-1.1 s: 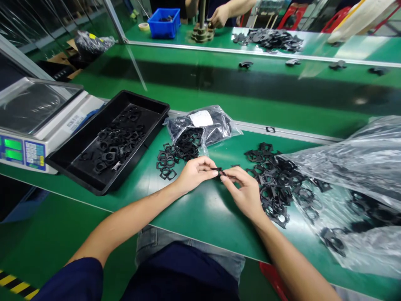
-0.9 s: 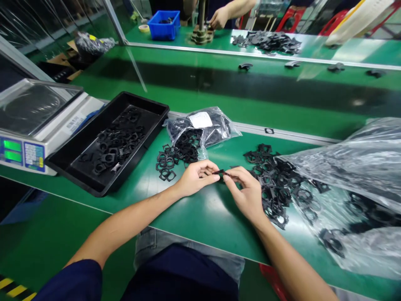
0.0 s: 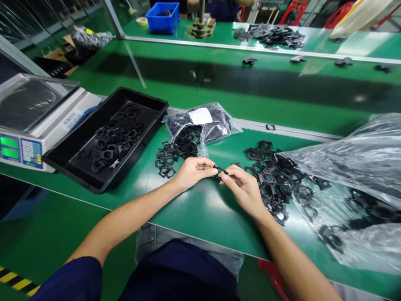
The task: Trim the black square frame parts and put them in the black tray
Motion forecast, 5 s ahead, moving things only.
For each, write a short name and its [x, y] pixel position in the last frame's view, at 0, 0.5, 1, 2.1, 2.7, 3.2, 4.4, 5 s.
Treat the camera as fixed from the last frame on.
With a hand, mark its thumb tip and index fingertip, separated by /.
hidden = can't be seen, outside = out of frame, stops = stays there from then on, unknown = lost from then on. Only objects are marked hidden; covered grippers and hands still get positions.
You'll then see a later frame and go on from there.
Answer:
black square frame part: hidden hidden hidden hidden hidden hidden [251, 161] [227, 168]
left hand: [220, 171]/[215, 169] [221, 173]/[218, 173] [221, 176]/[218, 173] [218, 170]/[216, 167] [218, 174]/[216, 169] [215, 165]/[214, 162] [162, 161]/[163, 163] [220, 167]/[220, 163]
right hand: [220, 175]/[220, 183] [222, 175]/[222, 184] [222, 172]/[220, 170] [221, 172]/[223, 172] [223, 174]/[220, 171] [241, 162]/[235, 162] [244, 156]/[243, 157] [233, 165]/[226, 169]

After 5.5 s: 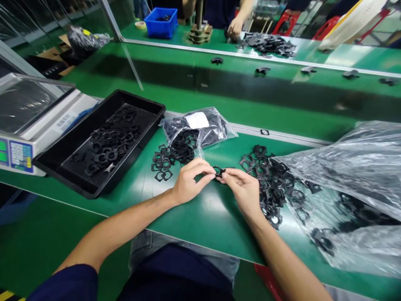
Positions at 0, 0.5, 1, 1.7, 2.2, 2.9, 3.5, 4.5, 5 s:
right hand: [220, 172]/[222, 172] [219, 176]/[219, 174] [218, 176]/[220, 175] [220, 177]/[219, 177] [221, 176]/[220, 179] [220, 176]/[222, 180] [224, 171]/[224, 171] [218, 176]/[222, 176] [218, 177]/[220, 176]

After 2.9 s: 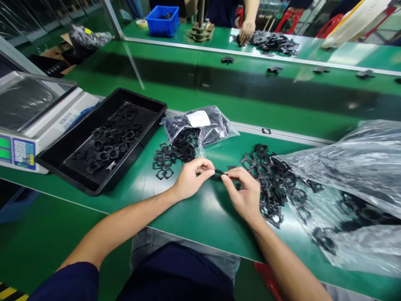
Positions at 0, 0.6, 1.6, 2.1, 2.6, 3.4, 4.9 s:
right hand: [221, 174]/[223, 178] [225, 169]/[225, 170] [219, 174]/[224, 174] [219, 175]/[222, 174] [222, 175]/[225, 176] [223, 171]/[223, 171] [221, 176]/[218, 180]

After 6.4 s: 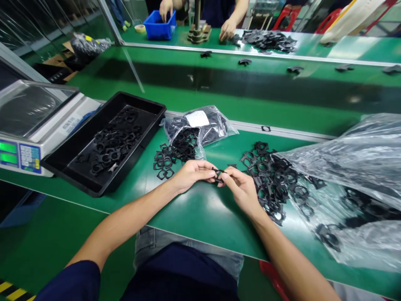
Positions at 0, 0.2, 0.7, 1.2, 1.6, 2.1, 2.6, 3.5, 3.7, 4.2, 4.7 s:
black square frame part: [217, 176] [217, 175] [219, 174] [217, 171] [217, 172] [218, 174] [216, 172] [121, 138] [105, 138] hidden hidden
left hand: [217, 172]/[217, 170] [217, 171]/[215, 170] [218, 173]/[218, 169] [218, 169]/[214, 167] [212, 172]/[212, 173] [215, 174]/[212, 173] [219, 171]/[210, 169] [126, 139]/[121, 136] [106, 141]/[106, 136] [169, 172]/[167, 173] [211, 167]/[209, 170]
right hand: [220, 172]/[219, 181] [220, 172]/[219, 173] [222, 171]/[223, 170] [220, 170]/[220, 168] [220, 173]/[222, 174] [221, 172]/[224, 174] [219, 176]/[222, 166] [229, 169]/[228, 160] [228, 167]/[228, 160] [220, 173]/[221, 177] [220, 173]/[217, 167]

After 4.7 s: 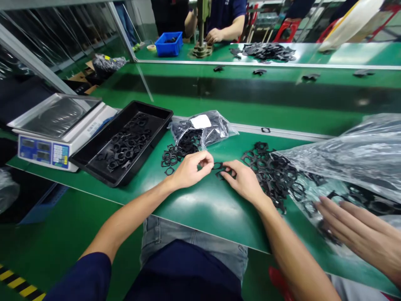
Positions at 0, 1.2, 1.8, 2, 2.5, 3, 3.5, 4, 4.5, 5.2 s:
left hand: [212, 162]/[211, 166] [218, 169]/[219, 168] [217, 164]/[214, 163] [215, 162]/[215, 161] [214, 163]/[213, 163] [214, 163]/[213, 165] [217, 167]/[215, 164] [217, 165]/[213, 168] stops
right hand: [222, 172]/[219, 166] [221, 164]/[219, 172] [223, 165]/[224, 166] [223, 164]/[224, 164] [220, 166]/[221, 166] [220, 168]/[221, 167] [220, 168]/[224, 168] [221, 168]/[224, 170] [224, 163]/[226, 167] [220, 169]/[225, 173]

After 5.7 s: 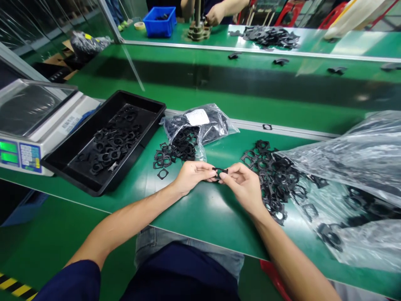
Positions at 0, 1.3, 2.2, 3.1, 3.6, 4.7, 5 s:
right hand: [220, 174]/[228, 175] [220, 171]/[229, 177] [221, 170]/[222, 171] [217, 172]/[216, 173] [220, 174]/[217, 176] [218, 171]/[219, 169] [220, 171]/[222, 170]

